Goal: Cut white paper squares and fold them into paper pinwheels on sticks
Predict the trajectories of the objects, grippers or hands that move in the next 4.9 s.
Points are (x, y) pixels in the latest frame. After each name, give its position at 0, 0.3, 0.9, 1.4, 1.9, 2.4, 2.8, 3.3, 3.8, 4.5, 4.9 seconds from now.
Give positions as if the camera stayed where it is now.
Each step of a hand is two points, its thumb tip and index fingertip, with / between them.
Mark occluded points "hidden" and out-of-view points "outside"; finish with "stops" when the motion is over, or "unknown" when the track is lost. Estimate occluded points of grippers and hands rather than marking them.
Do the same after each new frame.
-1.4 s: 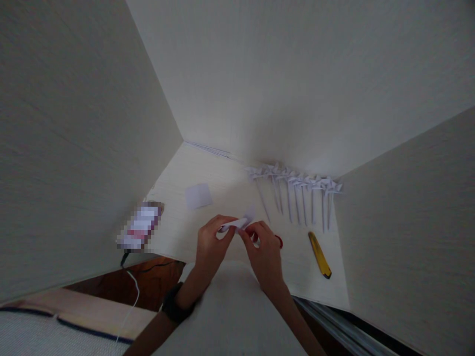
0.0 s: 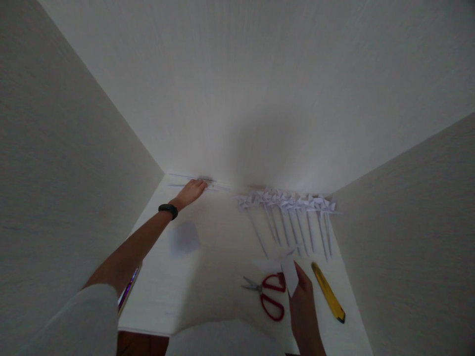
white paper pinwheel head: (284, 267) (285, 279) (264, 321) (262, 329) (230, 265) (235, 212) stops
white paper stick: (186, 185) (197, 205) (227, 335) outside outside (247, 246) stops
white paper stick: hidden hidden hidden hidden hidden (190, 187) (199, 209) (220, 260) (210, 284) stops
left hand: (212, 186)/(212, 179) (208, 205)/(211, 200) (233, 301)/(234, 296) (244, 333)/(241, 346) (228, 277)/(232, 271) (209, 217)/(207, 212) unknown
right hand: (282, 269)/(277, 262) (279, 285)/(273, 281) (271, 335)/outside (270, 349)/outside (238, 306)/(238, 305) (250, 240)/(251, 235) (263, 266)/(258, 270) (224, 249)/(225, 247) (233, 255)/(236, 248) unknown

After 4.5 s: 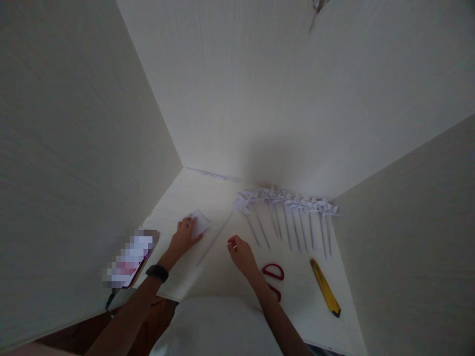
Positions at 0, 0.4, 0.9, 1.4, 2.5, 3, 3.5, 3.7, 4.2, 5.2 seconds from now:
white paper square: (197, 222) (193, 221) (210, 229) (231, 249) (247, 256) (249, 271) (245, 260) (242, 259) (244, 267) (247, 253)
left hand: (198, 229)/(197, 221) (197, 224)/(197, 218) (201, 232)/(203, 228) (231, 246)/(231, 237) (241, 262)/(237, 257) (240, 275)/(238, 272) (235, 263)/(232, 260) (235, 260)/(232, 258) (244, 252)/(245, 255) (243, 253)/(239, 248)

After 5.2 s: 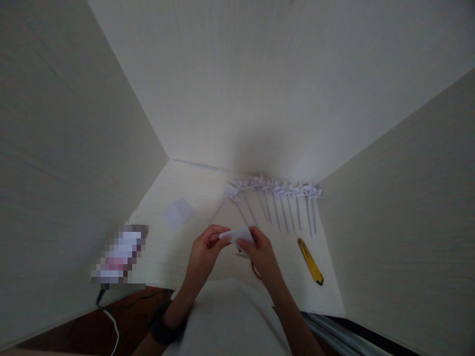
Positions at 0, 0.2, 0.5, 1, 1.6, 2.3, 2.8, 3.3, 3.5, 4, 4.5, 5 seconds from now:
white paper square: (237, 235) (241, 237) (240, 241) (233, 238) (234, 248) (239, 256) (238, 256) (217, 227) (218, 225) (211, 216) (216, 217) (217, 218)
red-handled scissors: (253, 263) (253, 263) (253, 263) (253, 263) (253, 263) (253, 263) (253, 263) (253, 263) (258, 265) (263, 289) (252, 284) (249, 283)
left hand: (232, 236)/(229, 232) (237, 244)/(235, 235) (236, 249)/(237, 238) (229, 229)/(226, 232) (232, 235)/(229, 243) (237, 247)/(235, 249) (233, 246)/(229, 252) (219, 225)/(213, 236) (223, 226)/(220, 225) (210, 224)/(205, 224) (213, 226)/(206, 227) (215, 225)/(207, 227)
right hand: (237, 240)/(241, 236) (238, 243)/(246, 241) (236, 247)/(248, 245) (247, 239)/(242, 241) (243, 248)/(243, 253) (243, 247)/(249, 256) (242, 248)/(242, 252) (245, 253)/(248, 246) (257, 257)/(257, 251) (284, 285)/(246, 292) (284, 286)/(243, 298) (283, 281)/(251, 305)

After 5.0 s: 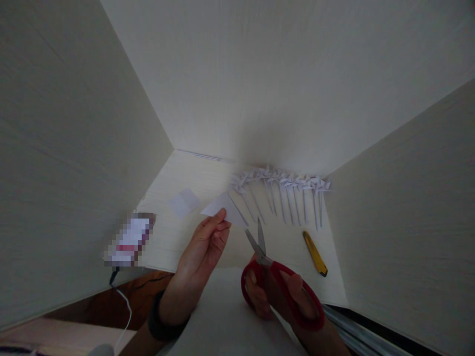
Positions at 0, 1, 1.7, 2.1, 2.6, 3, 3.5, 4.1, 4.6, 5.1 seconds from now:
white paper square: (224, 208) (235, 222) (235, 225) (238, 232) (237, 233) (214, 212) (225, 221) (230, 221) (230, 222) (233, 229)
red-handled scissors: (272, 277) (272, 285) (270, 289) (270, 287) (269, 292) (268, 296) (264, 293) (265, 290) stops
left hand: (222, 215)/(214, 216) (239, 225)/(235, 224) (239, 228)/(233, 225) (241, 236)/(235, 237) (241, 237)/(233, 239) (219, 213)/(210, 214) (230, 222)/(224, 223) (232, 227)/(229, 225) (231, 228)/(229, 230) (235, 231)/(233, 231)
right hand: (293, 273)/(259, 294) (294, 269)/(253, 292) (272, 279)/(263, 314) (277, 267)/(248, 300) unknown

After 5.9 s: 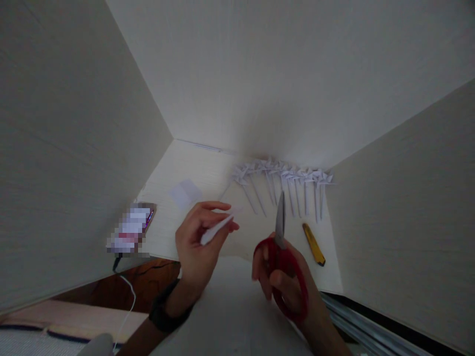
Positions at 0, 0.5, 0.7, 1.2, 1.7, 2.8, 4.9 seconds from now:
white paper square: (217, 227) (252, 230) (226, 206) (227, 202) (231, 206) (239, 215) (249, 226)
red-handled scissors: (280, 255) (278, 224) (285, 237) (275, 284) (276, 281) (278, 281) (278, 287)
left hand: (233, 220)/(226, 220) (246, 229)/(247, 223) (233, 212)/(227, 218) (232, 207)/(222, 210) (235, 211)/(226, 214) (246, 218)/(239, 222) (254, 233)/(245, 231)
right hand: (270, 271)/(263, 261) (255, 229)/(268, 228) (291, 243)/(268, 248) (282, 286)/(266, 299) (283, 283)/(264, 300) (283, 273)/(262, 295) (298, 316)/(258, 292)

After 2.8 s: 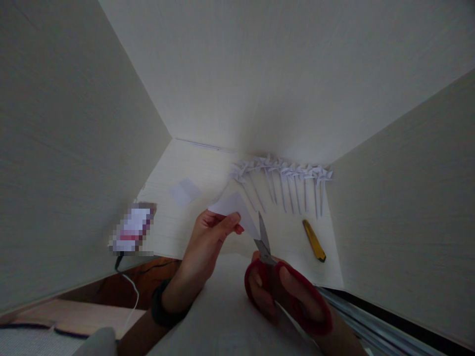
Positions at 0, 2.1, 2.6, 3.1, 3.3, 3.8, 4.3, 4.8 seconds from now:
white paper square: (235, 211) (245, 221) (247, 244) (242, 236) (237, 237) (236, 234) (234, 226) (233, 235)
red-handled scissors: (275, 275) (274, 280) (278, 292) (278, 288) (279, 289) (272, 277) (275, 273) (276, 281)
left hand: (243, 213)/(235, 218) (250, 228)/(241, 226) (253, 248)/(248, 245) (245, 244)/(227, 211) (236, 239)/(233, 225) (237, 238)/(237, 214) (230, 233)/(227, 226) (238, 244)/(239, 238)
right hand: (280, 267)/(259, 289) (294, 308)/(256, 286) (305, 342)/(260, 293) (284, 323)/(253, 277) (281, 320)/(259, 278) (256, 292)/(266, 267) (259, 290)/(271, 268) (291, 285)/(263, 295)

